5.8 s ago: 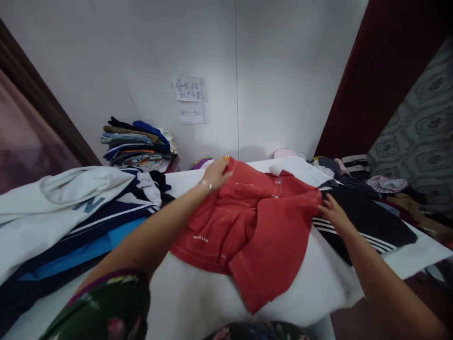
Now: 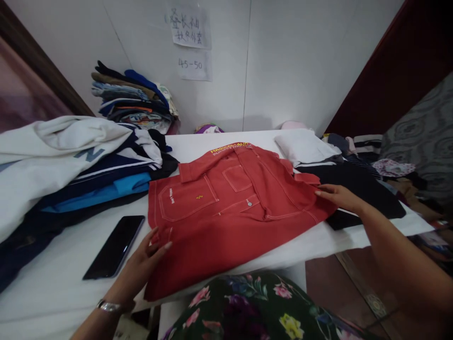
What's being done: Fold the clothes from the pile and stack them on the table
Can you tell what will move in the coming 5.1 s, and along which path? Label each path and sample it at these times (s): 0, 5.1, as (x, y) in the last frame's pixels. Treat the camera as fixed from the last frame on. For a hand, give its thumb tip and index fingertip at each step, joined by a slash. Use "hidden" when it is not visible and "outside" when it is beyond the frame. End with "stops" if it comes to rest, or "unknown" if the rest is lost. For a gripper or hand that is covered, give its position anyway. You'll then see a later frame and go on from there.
red long-sleeved collared shirt: (226, 212) (230, 203)
right hand: (314, 194)/(312, 191) (338, 206)/(336, 201)

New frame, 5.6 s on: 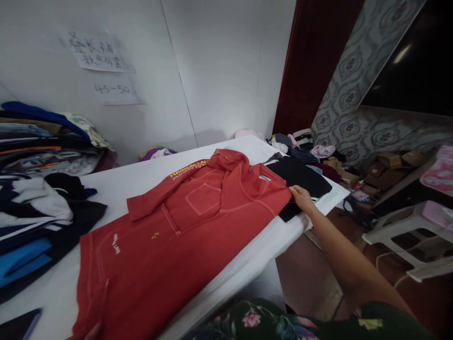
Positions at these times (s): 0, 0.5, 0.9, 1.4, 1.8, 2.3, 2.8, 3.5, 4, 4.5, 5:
red long-sleeved collared shirt: (188, 231) (196, 235) (213, 226) (211, 222) (209, 221) (205, 227) (196, 238) (206, 220) (214, 219) (191, 228) (184, 244)
right hand: (288, 187)/(289, 193) (292, 193)/(291, 193) (250, 222)/(243, 212) (235, 241)/(228, 226) (226, 251)/(218, 234) (219, 258)/(211, 241) (240, 223)/(237, 207) (254, 204)/(249, 203) (255, 204)/(249, 203) (259, 202)/(255, 195) (258, 209)/(255, 205)

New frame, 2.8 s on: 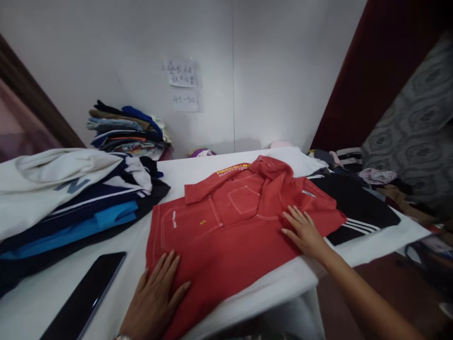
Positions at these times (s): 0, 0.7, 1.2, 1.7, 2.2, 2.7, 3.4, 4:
red long-sleeved collared shirt: (237, 231) (249, 217) (256, 219) (245, 218) (233, 233) (228, 236) (229, 235) (238, 239)
left hand: (182, 286)/(186, 257) (260, 178)/(264, 167) (269, 164)/(272, 164) (259, 129)/(253, 133) (229, 292)/(240, 287) (187, 276)/(209, 261) (206, 285)/(210, 267) (254, 198)/(249, 201)
right hand: (283, 230)/(280, 213) (299, 214)/(292, 212) (299, 214)/(292, 211) (304, 213)/(299, 205) (301, 220)/(297, 216) (301, 227)/(298, 224) (313, 217)/(312, 200) (296, 224)/(298, 211)

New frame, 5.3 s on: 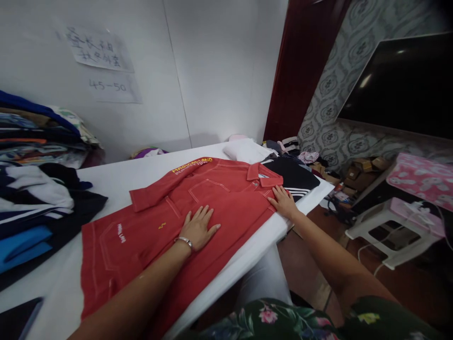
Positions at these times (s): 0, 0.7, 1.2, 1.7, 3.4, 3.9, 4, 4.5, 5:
red long-sleeved collared shirt: (191, 222) (191, 222) (191, 222) (191, 222) (193, 235) (207, 232) (209, 232) (202, 232) (206, 238)
left hand: (218, 224)/(213, 210) (219, 229)/(212, 213) (172, 222)/(161, 212) (165, 219)/(158, 213) (189, 187)/(191, 187) (180, 215)/(180, 209) (153, 212)/(152, 204) (117, 219)/(122, 218) (135, 252)/(142, 252)
right hand: (269, 198)/(272, 188) (225, 209)/(223, 199) (228, 209)/(226, 200) (218, 215)/(213, 204) (209, 202)/(200, 193) unknown

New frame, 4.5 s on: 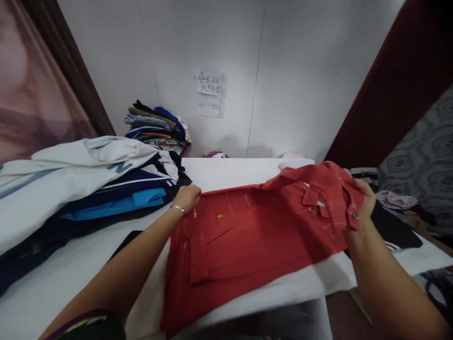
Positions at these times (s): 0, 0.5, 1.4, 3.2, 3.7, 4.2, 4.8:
red long-sleeved collared shirt: (258, 234) (263, 241) (256, 239) (260, 249) (255, 240) (250, 242) (253, 245)
left hand: (198, 197)/(200, 197) (204, 226)/(207, 228) (268, 280)/(264, 233) unknown
right hand: (353, 182)/(349, 174) (412, 235)/(370, 221) (302, 215)/(284, 218) (303, 189)/(301, 188) (297, 185)/(300, 186) (295, 187)/(294, 190) (293, 190)/(293, 192)

